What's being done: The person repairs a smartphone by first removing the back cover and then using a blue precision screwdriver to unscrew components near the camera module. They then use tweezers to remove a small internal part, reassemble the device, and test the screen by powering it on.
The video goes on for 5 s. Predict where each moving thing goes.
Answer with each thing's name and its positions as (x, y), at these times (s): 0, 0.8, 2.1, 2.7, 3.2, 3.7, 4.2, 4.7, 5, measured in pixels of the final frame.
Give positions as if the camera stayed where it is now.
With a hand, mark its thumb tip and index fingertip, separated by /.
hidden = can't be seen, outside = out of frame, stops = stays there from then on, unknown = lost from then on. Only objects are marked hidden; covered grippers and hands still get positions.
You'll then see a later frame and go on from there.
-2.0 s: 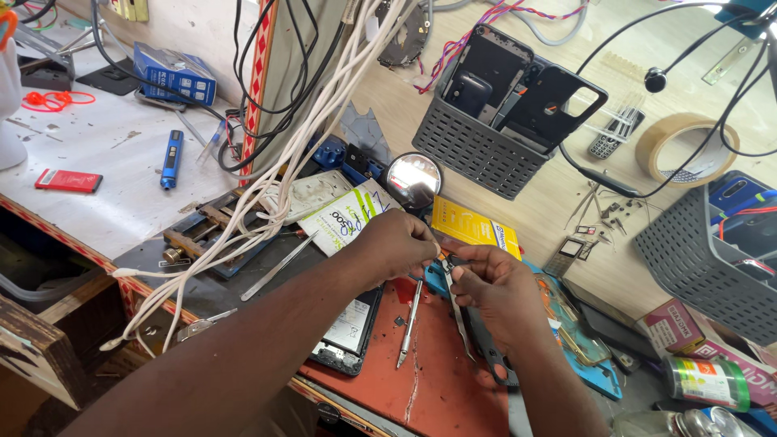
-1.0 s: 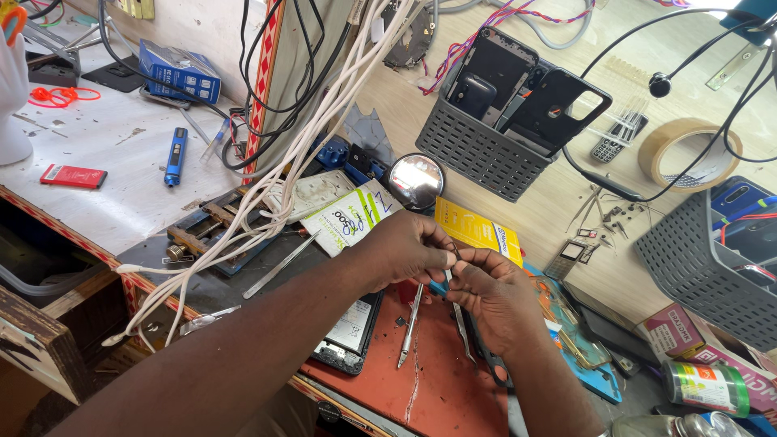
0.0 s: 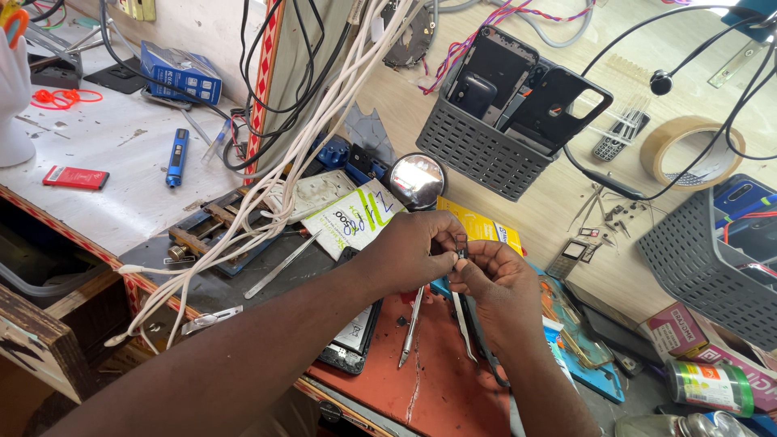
small SIM tray: (461, 254) (464, 251) (450, 250) (459, 249) (465, 245) (469, 246) (443, 216) (436, 221) (442, 224)
silver craft knife: (413, 323) (413, 323) (413, 323) (413, 323) (413, 323) (413, 323) (413, 323) (431, 343) (431, 343)
left hand: (457, 259)/(457, 244) (457, 255)/(460, 228) (448, 237)/(445, 220) (452, 255)/(456, 244) (460, 250)/(460, 243) (462, 263)/(461, 249) (435, 225)/(432, 217) (432, 223)/(429, 219) (437, 233)/(432, 226)
right hand: (462, 262)/(461, 250) (465, 263)/(466, 243) (464, 256)/(463, 242) (458, 261)/(458, 255) (463, 265)/(463, 251) (463, 263)/(465, 251) (434, 303)/(420, 290) (426, 310)/(415, 293) (428, 314)/(431, 305)

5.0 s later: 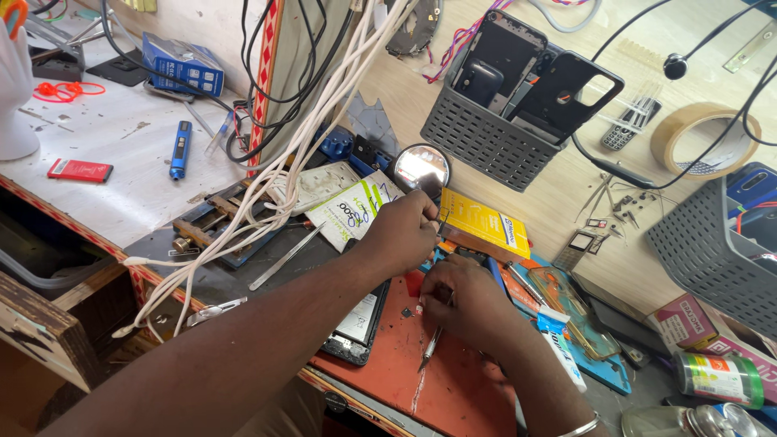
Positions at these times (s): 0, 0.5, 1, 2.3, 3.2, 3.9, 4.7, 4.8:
small SIM tray: (444, 217) (448, 230) (453, 240) (463, 252) (464, 253) (465, 253) (460, 263) (461, 262)
left hand: (439, 226)/(434, 219) (437, 239)/(438, 228) (444, 250)/(447, 238) (455, 254)/(452, 256) (457, 258)/(452, 259) (458, 256)/(453, 258) (456, 269)/(457, 262) (455, 268)/(456, 262)
right hand: (431, 308)/(434, 298) (474, 252)/(467, 248) (470, 255)/(466, 243) (465, 257)/(467, 238) (465, 261)/(469, 234) (469, 257)/(470, 238) (471, 261)/(472, 246) (470, 262)/(471, 246)

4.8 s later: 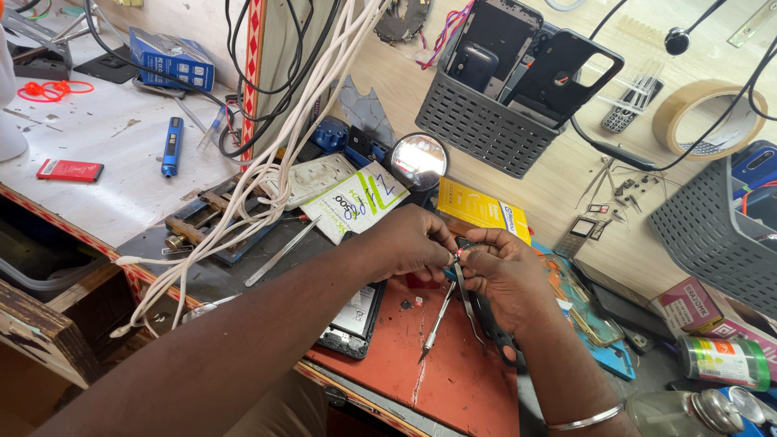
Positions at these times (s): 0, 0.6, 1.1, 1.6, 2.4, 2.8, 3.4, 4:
small SIM tray: (459, 255) (461, 256) (445, 249) (437, 239) (442, 239) (442, 244) (451, 253) (454, 257)
tiny white SIM card: (419, 300) (419, 300) (419, 300) (418, 304) hidden hidden (453, 257) (455, 259)
left hand: (453, 261)/(454, 255) (454, 263)/(454, 261) (442, 250)/(437, 252) (436, 242)/(429, 244) (437, 242)/(432, 245) (438, 247)/(433, 246) (446, 255)/(442, 257) (452, 259)/(444, 263)
right hand: (468, 255)/(469, 238) (466, 257)/(468, 241) (472, 257)/(472, 247) (424, 311)/(426, 305) (472, 255)/(468, 249) (477, 250)/(471, 246) (462, 256)/(461, 244) (467, 257)/(460, 244)

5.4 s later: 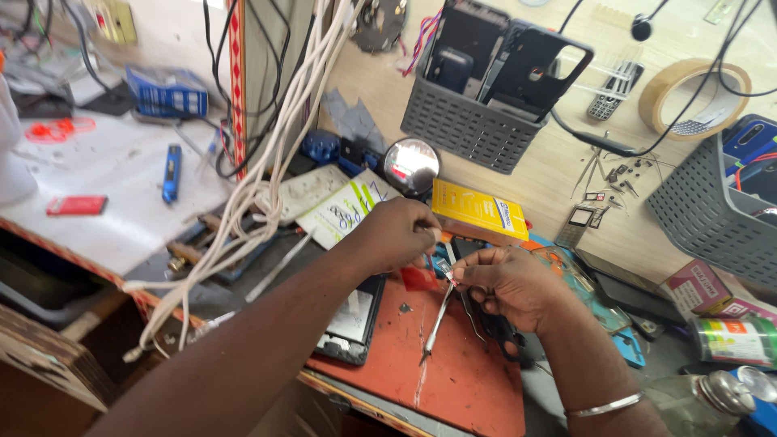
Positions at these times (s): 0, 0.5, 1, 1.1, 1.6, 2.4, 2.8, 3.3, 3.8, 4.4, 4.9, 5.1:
black smartphone: (350, 313) (352, 314) (330, 283) (331, 277) (358, 329) (353, 329) (350, 328) (382, 256) (385, 253) (394, 246) (440, 243) (451, 238)
small SIM tray: (450, 276) (455, 258) (464, 252) (464, 252) (446, 252) (413, 280) hidden hidden hidden hidden hidden hidden
left hand: (436, 237)/(437, 235) (389, 335)/(340, 280) (362, 277)/(354, 265) (348, 249)/(358, 263) (363, 329)/(372, 334) (349, 322)/(362, 324) (349, 323)/(363, 324) (377, 247)/(399, 242) (361, 231)/(373, 229) (359, 210)/(397, 219) (408, 206)/(457, 219) (425, 224)/(454, 237)
right hand: (457, 274)/(457, 274) (465, 267)/(456, 245) (473, 260)/(458, 236) (470, 260)/(455, 236) (453, 261)/(446, 240) (418, 289)/(416, 268) (423, 316)/(419, 301) (491, 223)/(471, 213) (413, 272)/(414, 239) (412, 277)/(397, 252) (473, 241)/(429, 246) (504, 239)/(447, 232)

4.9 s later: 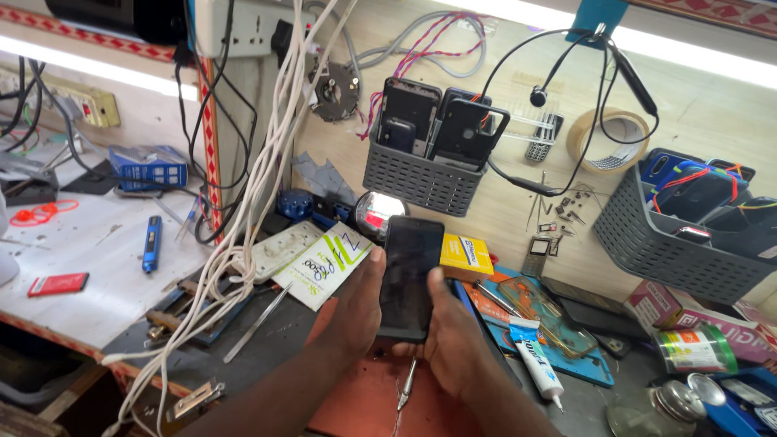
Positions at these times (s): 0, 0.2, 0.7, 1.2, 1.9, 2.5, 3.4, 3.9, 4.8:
left hand: (374, 250)/(418, 257) (392, 264)/(420, 273) (403, 315)/(408, 296) (407, 337)/(407, 297) (406, 334)/(401, 296) (407, 331)/(398, 283) (406, 335)/(403, 289) (404, 334)/(400, 292) (407, 327)/(400, 288)
right hand: (436, 275)/(400, 283) (458, 270)/(411, 269) (411, 313)/(416, 284) (412, 300)/(412, 289) (430, 298)/(416, 287) (420, 329)/(405, 290) (429, 321)/(411, 290) (450, 277)/(407, 285) (443, 281)/(405, 283)

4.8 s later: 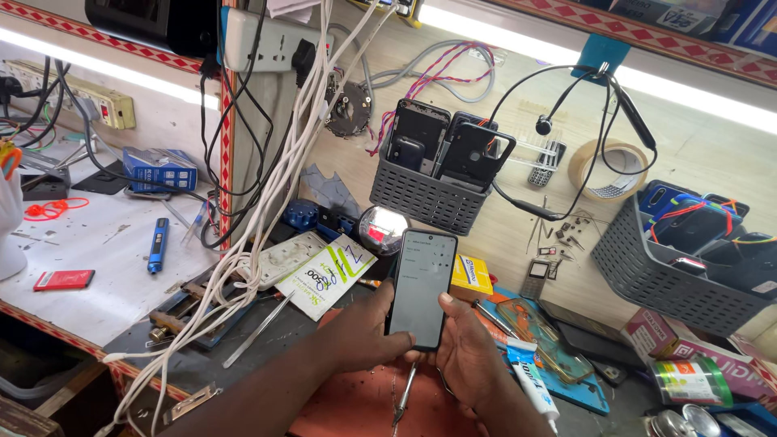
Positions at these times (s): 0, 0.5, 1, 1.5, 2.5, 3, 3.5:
black smartphone: (421, 289) (403, 294) (396, 301) (403, 297) (414, 288) stops
left hand: (410, 339)/(402, 299) (369, 257)/(393, 283) (369, 263)/(398, 291) (401, 345)/(379, 281) (393, 287)/(415, 267) (394, 290)/(412, 270) (399, 324)/(410, 278)
right hand: (447, 294)/(408, 295) (436, 300)/(401, 301) (431, 304)/(391, 315) (441, 297)/(397, 304) (436, 296)/(404, 290) (429, 300)/(411, 292) (453, 294)/(419, 289)

